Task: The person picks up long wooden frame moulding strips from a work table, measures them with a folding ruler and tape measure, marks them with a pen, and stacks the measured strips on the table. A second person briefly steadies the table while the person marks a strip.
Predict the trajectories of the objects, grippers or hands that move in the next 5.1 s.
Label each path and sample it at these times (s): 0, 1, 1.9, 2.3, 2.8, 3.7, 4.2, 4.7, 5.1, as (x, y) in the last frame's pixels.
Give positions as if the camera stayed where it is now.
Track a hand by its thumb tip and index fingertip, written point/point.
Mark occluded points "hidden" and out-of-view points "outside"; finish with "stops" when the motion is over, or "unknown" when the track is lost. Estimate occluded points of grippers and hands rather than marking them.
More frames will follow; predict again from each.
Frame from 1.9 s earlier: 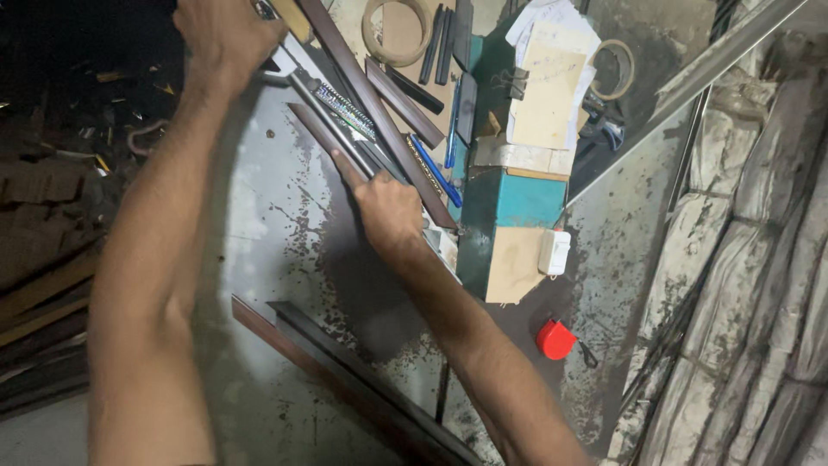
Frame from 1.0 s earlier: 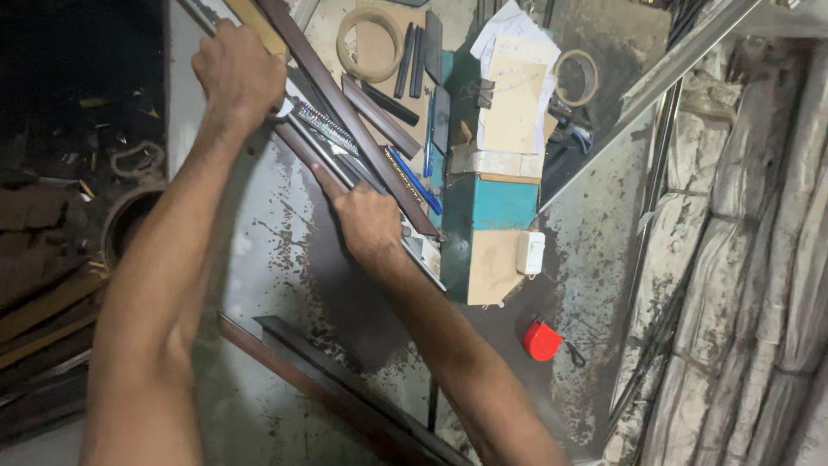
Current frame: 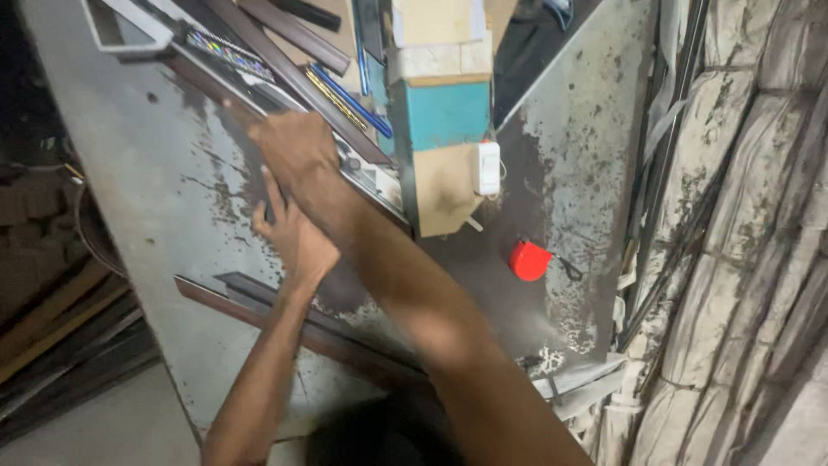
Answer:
short brown moulding strip: (278, 140) (311, 199) (311, 282) stops
short brown moulding strip: hidden (332, 347) (510, 259) (468, 245) (475, 228) (424, 330) (344, 228) (349, 219) (328, 275)
left hand: (337, 214)/(295, 169) (371, 231)/(315, 189) (409, 311)/(416, 298) (395, 306)/(394, 293) (397, 290)/(396, 290) (404, 322)/(376, 300) (315, 182)/(252, 146) (342, 209)/(278, 162) (346, 267)/(290, 222)
right hand: (270, 143)/(222, 92) (410, 368)/(407, 347) (484, 265)/(510, 229) (467, 234)/(484, 200) (467, 220)/(487, 186) (459, 325)/(456, 309) (448, 296)/(455, 281) (458, 288)/(456, 280) (522, 296)/(514, 293)

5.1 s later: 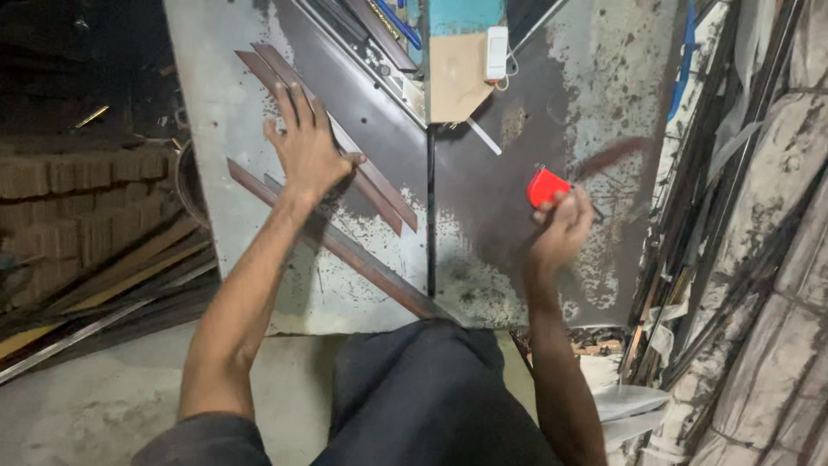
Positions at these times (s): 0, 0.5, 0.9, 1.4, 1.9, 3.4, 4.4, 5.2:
short brown moulding strip: (338, 136) (347, 206) stops
short brown moulding strip: (336, 243) (342, 298) (435, 288) (459, 219) (404, 204) (363, 159) (358, 200) (358, 200)
brown moulding strip with dark back: (360, 252) (360, 252) (360, 252) (360, 252) (360, 252) (360, 252) (464, 274) (500, 156)
left hand: (362, 151)/(312, 91) (313, 286)/(325, 272) (357, 297)/(345, 285) (379, 225)/(371, 224) (368, 156)/(331, 125) (366, 165)/(345, 129) (377, 278)/(357, 276) (428, 225)/(428, 211)
right hand: (541, 202)/(533, 201) (397, 326)/(399, 313) (492, 289)/(481, 269) (495, 217)/(500, 196) (471, 278)/(484, 257) (482, 253)/(487, 233) (553, 260)/(574, 242) (502, 151)/(522, 115)

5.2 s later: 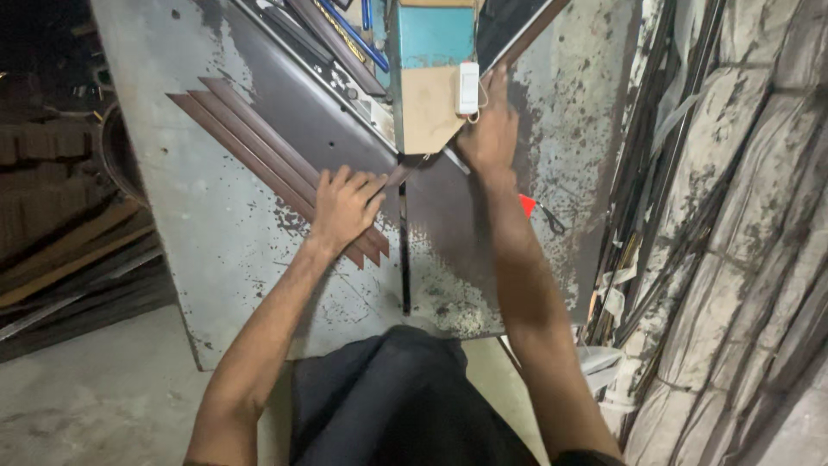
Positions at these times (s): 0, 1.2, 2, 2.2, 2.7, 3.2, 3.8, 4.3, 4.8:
red tape measure: (525, 205) (525, 205) (525, 205) (525, 205) (525, 205) (528, 197) (384, 209) hidden hidden
brown moulding strip with dark back: (461, 111) (495, 134) (346, 106) (330, 93) (312, 91) (278, 145) (289, 160) stops
left hand: (384, 194)/(384, 179) (398, 233)/(391, 213) (336, 89)/(280, 41) (317, 74)/(254, 15) (327, 99)/(268, 43) (307, 175)/(296, 145) (384, 187)/(386, 167) unknown
right hand: (461, 110)/(482, 68) (498, 134)/(490, 119) (435, 204)/(448, 189) (433, 190)/(440, 178) (428, 183)/(429, 170) (494, 194)/(530, 169) (391, 253)/(421, 204) (488, 332)/(488, 325) (497, 347)/(480, 350)

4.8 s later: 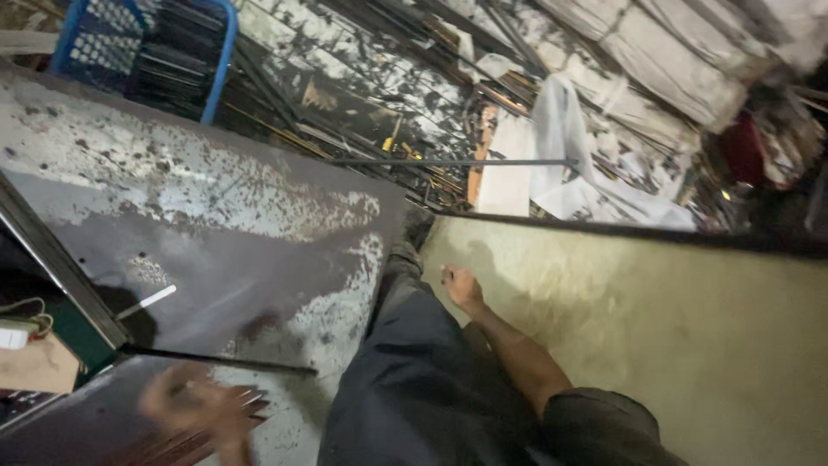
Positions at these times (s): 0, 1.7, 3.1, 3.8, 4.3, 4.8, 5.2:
long brown moulding strip: hidden (436, 113) (125, 285) (47, 234) (59, 218) (112, 109) (312, 244)
left hand: (181, 370)/(166, 370) (385, 196)/(363, 179) (293, 428)/(304, 425) (191, 356)/(179, 353) (188, 356)/(186, 359) (240, 373)/(243, 380) (255, 396)/(230, 416)
right hand: (436, 259)/(440, 271) (426, 131)/(403, 112) (74, 253)/(78, 266) (109, 279)/(44, 267) (142, 269)/(76, 231) (245, 204)/(212, 207) (328, 251)/(306, 247)

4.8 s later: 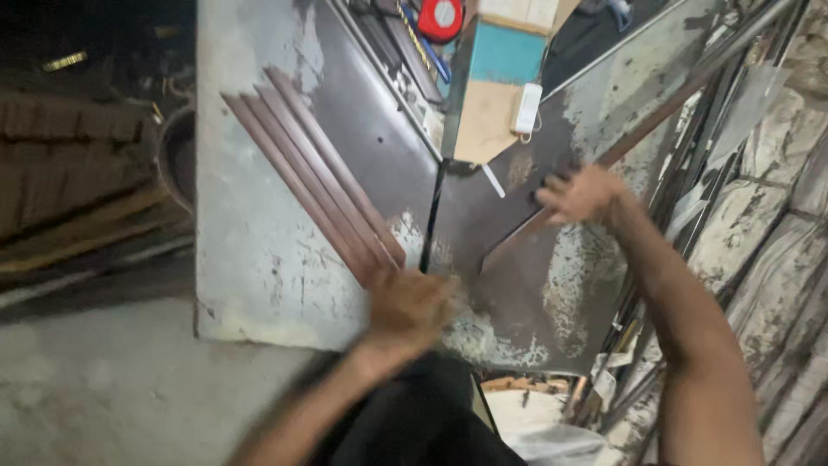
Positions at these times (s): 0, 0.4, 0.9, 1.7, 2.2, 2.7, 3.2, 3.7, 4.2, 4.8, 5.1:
long brown moulding strip: (640, 132) (530, 299) (483, 292) (545, 302) (557, 306) (547, 189) (617, 188) (598, 168) (549, 178) (539, 150) (540, 151)
mitred brown moulding piece: hidden hidden hidden (371, 110) (339, 211) stops
left hand: (451, 283)/(435, 279) (377, 259)/(353, 235) (373, 124)/(331, 73) (382, 125)/(346, 45) (409, 314)/(401, 289) (409, 297)/(410, 284) (397, 292)/(399, 287) (418, 284)/(419, 277) (412, 285)/(413, 280) (407, 236)/(409, 227) (406, 235)/(405, 231)
right hand: (546, 224)/(539, 195) (502, 296)/(503, 275) (496, 321)/(509, 303) (513, 267)/(524, 259) (476, 316)/(488, 293) (554, 173)/(545, 171) (574, 201)/(611, 197) (603, 154)/(587, 148) (570, 153)/(577, 141) (506, 176)/(545, 134) (497, 183)/(550, 139)

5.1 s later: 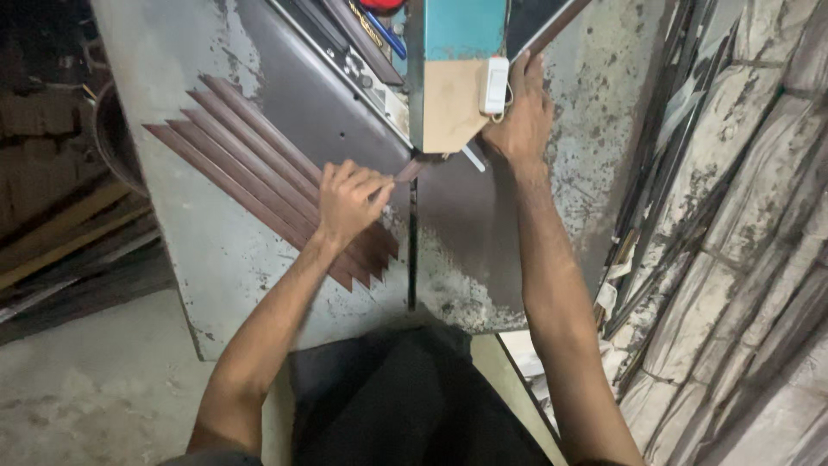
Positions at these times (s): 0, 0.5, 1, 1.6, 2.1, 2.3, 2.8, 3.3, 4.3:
long brown moulding strip: (520, 65) (522, 51) (486, 236) (473, 218) (471, 223) (532, 276) (546, 204) (512, 75) (569, 120)
mitred brown moulding piece: hidden hidden hidden hidden hidden (311, 97) (306, 155) stops
left hand: (390, 185)/(388, 181) (375, 176)/(374, 175) (428, 253)/(404, 245) (323, 58)/outside (335, 81)/(278, 15) (334, 116)/(283, 39) (338, 195)/(337, 165) (398, 186)/(396, 178) (450, 287)/(440, 253)
right hand: (477, 110)/(529, 49) (481, 116)/(518, 55) (442, 243)/(433, 227) (492, 255)/(496, 230) (485, 247)/(491, 225) (494, 245)/(505, 225) (499, 204)/(489, 186) (485, 129)/(481, 119) (468, 239)/(476, 226)

